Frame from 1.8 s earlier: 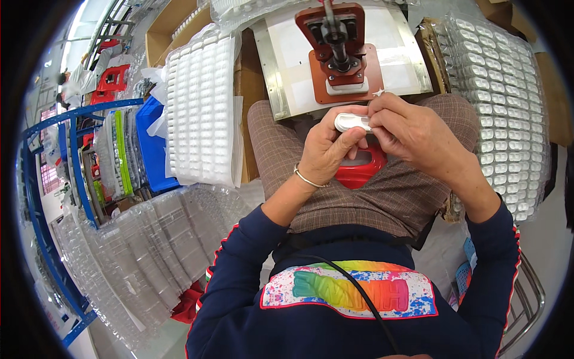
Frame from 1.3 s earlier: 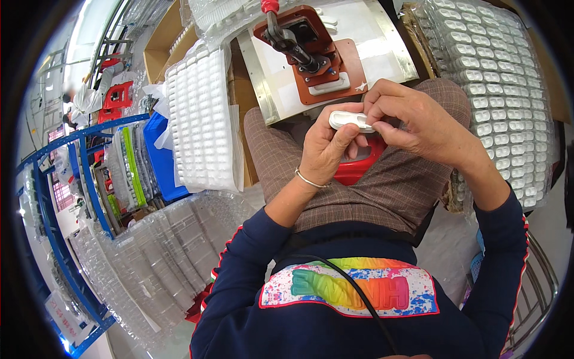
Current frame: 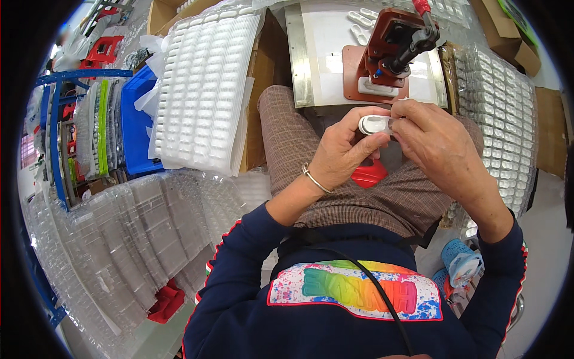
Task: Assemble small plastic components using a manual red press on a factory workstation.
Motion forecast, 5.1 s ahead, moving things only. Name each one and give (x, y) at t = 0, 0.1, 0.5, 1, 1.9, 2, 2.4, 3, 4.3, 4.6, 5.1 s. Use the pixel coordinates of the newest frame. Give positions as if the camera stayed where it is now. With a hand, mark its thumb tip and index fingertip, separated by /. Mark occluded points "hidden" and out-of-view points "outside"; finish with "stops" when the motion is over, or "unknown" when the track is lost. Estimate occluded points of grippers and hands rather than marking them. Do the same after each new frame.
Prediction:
white oval plastic part: (377, 125) (375, 124) (368, 119) (363, 118) (381, 117) (382, 110) (377, 92) (376, 90) (376, 90) (372, 91) (416, 102)
left hand: (382, 136)/(384, 113) (381, 136)/(383, 113) (365, 121)/(378, 109) (352, 117)/(368, 106) (372, 108)/(373, 110) (380, 111)/(377, 102) (365, 95)/(361, 83) (353, 82)/(351, 68) (344, 71)/(346, 65) (347, 88)/(349, 81) (328, 79)/(331, 75)
right hand: (406, 142)/(402, 127) (405, 140)/(400, 127) (396, 135)/(390, 120) (384, 126)/(381, 118) (390, 116)/(387, 114) (393, 109)/(390, 108) (388, 88)/(390, 85) (435, 24)/(421, 20) (424, 46)/(421, 45) (384, 99)/(389, 88) (427, 108)/(428, 107)

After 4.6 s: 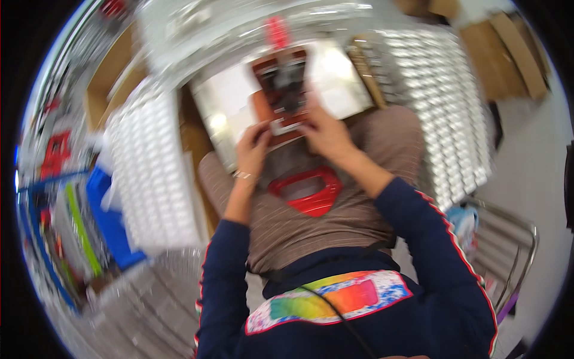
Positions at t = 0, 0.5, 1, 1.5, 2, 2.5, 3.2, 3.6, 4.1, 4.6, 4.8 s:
red-handled press lever: (277, 33) (277, 33) (277, 33) (277, 33) (277, 33) (277, 33) (277, 33) (277, 33) (277, 33) (301, 23) (302, 99)
white oval plastic part: (290, 126) (334, 117) (479, 166) hidden hidden hidden hidden hidden hidden hidden hidden
white oval plastic part: hidden hidden hidden hidden hidden hidden (232, 112) (236, 119) (292, 121) (300, 118) (295, 123)
left hand: (267, 133)/(267, 124) (247, 132)/(249, 126) (242, 130)/(245, 125) (247, 121)/(250, 116) (268, 76)/(268, 57) (264, 82)/(255, 62) (235, 124)/(225, 109) (236, 129)/(230, 119) (289, 130)/(277, 117) (287, 131)/(274, 115) (285, 134)/(272, 118)
right hand: (303, 129)/(304, 115) (346, 118)/(347, 116) (483, 171)/(482, 169) (481, 165)/(480, 160) (427, 84)/(421, 74) (276, 75)/(266, 56) (315, 75)/(308, 62) (362, 96)/(356, 90) (367, 78)/(357, 69) outside (285, 118)/(272, 119)

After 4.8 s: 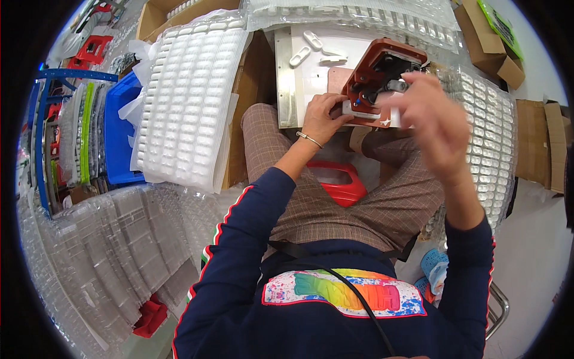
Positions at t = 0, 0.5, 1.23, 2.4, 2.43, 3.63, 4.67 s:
red-handled press lever: (414, 94) (417, 85) (415, 33) (415, 33) (415, 33) (409, 27) (429, 84)
white oval plastic part: (361, 112) (361, 111) (363, 113) (487, 230) (487, 229) hidden hidden
white oval plastic part: (300, 56) (300, 56) (302, 55) (360, 109) (362, 109) stops
left hand: (348, 118)/(344, 98) (345, 116)/(344, 97) (305, 66)/(295, 53) (343, 109)/(343, 88) (344, 110)/(344, 88) (350, 118)/(347, 101) (345, 116)/(341, 97)
right hand: (407, 101)/(388, 95) (411, 86)/(400, 77) (367, 117)/(370, 108) (487, 236)/(490, 234) (489, 233)/(491, 231) outside (443, 54)/(412, 37)

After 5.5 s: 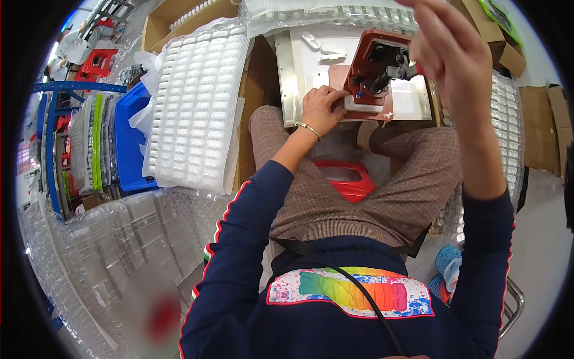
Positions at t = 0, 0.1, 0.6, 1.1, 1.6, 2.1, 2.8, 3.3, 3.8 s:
red-handled press lever: (421, 63) (421, 30) (399, 21) (399, 21) (399, 21) (399, 21) (399, 21) (406, 71) (391, 88)
white oval plastic part: (363, 107) (363, 107) (359, 111) (363, 107) (492, 155) (499, 194) hidden hidden hidden
white oval plastic part: (333, 58) (333, 58) (328, 59) (311, 90) (321, 98) (321, 100) (362, 106) (359, 108) (354, 106)
left hand: (342, 111)/(344, 95) (339, 105)/(343, 92) (323, 65)/(320, 58) (301, 96)/(308, 77) (307, 103)/(313, 89) (313, 105)/(313, 90) (357, 111)/(348, 95) (348, 115)/(344, 98) (348, 113)/(345, 98)
right hand: (416, 21)/(393, 8) outside (381, 111)/(383, 103) (372, 113)/(377, 105) (493, 165)/(495, 162) (502, 198)/(502, 197) (475, 82)/(471, 70) (418, 60)/(396, 52) (370, 114)/(363, 104)

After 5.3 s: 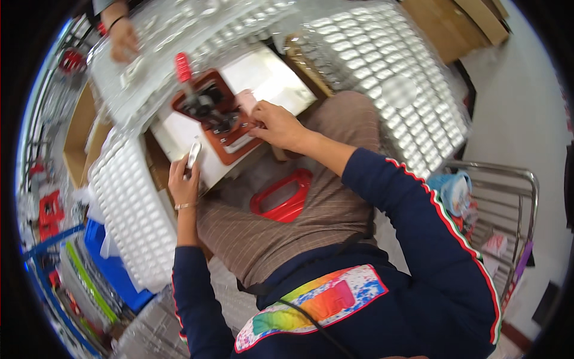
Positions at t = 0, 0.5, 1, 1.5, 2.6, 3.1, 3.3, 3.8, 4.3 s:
red-handled press lever: (183, 67) (183, 67) (183, 67) (183, 67) (216, 137) (177, 76) (196, 61) (185, 66) (185, 66)
white oval plastic part: (240, 142) (446, 103) hidden hidden hidden hidden hidden hidden hidden
white oval plastic part: (194, 153) (240, 142) (230, 139) (242, 140) (242, 138) (249, 135) (249, 135) (249, 138) (417, 84)
white oval plastic part: (190, 113) (190, 113) (190, 113) (190, 113) (190, 113) (190, 113) (190, 113) (196, 112) (179, 128)
left hand: (194, 164)/(187, 155) (234, 154)/(230, 139) (231, 150)/(223, 139) (239, 147)/(228, 139) (240, 150)/(229, 137) (225, 145)/(223, 137) (210, 129)/(208, 124) (204, 113)/(197, 108) (183, 133)/(180, 126)
right hand: (256, 133)/(257, 125) (449, 107)/(450, 105) (445, 103)/(441, 99) (431, 97)/(440, 89) (227, 163)/(202, 171) (155, 31)/(156, 44) (202, 35)/(198, 42) (260, 140)/(257, 127) (415, 85)/(417, 82)

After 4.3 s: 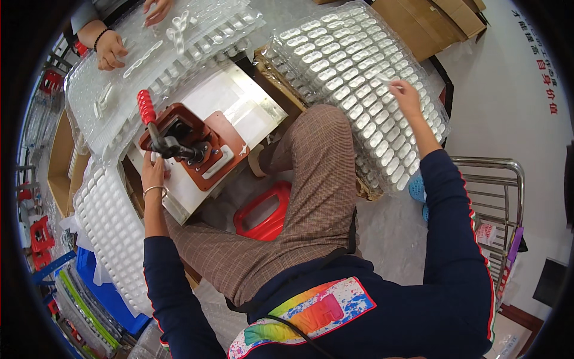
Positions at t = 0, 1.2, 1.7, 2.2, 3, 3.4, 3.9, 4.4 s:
red-handled press lever: (146, 107) (146, 107) (146, 107) (153, 111) (166, 109) (138, 114) stops
white oval plastic part: (154, 157) (195, 183) (207, 172) (207, 173) (211, 168) (207, 172) (246, 125) (411, 87)
left hand: (158, 161)/(155, 154) (210, 172)/(196, 173) (218, 167)/(205, 162) (219, 171)/(200, 163) (214, 173)/(200, 163) (210, 178)/(199, 168) (201, 183)/(195, 174) (192, 183)/(189, 182)
right hand: (386, 88)/(387, 85) (363, 70)/(355, 62) (240, 59)/(231, 53) (115, 85)/(122, 99) (108, 91)/(114, 101) (230, 142)/(231, 135) (264, 117)/(262, 111) (419, 92)/(418, 90)

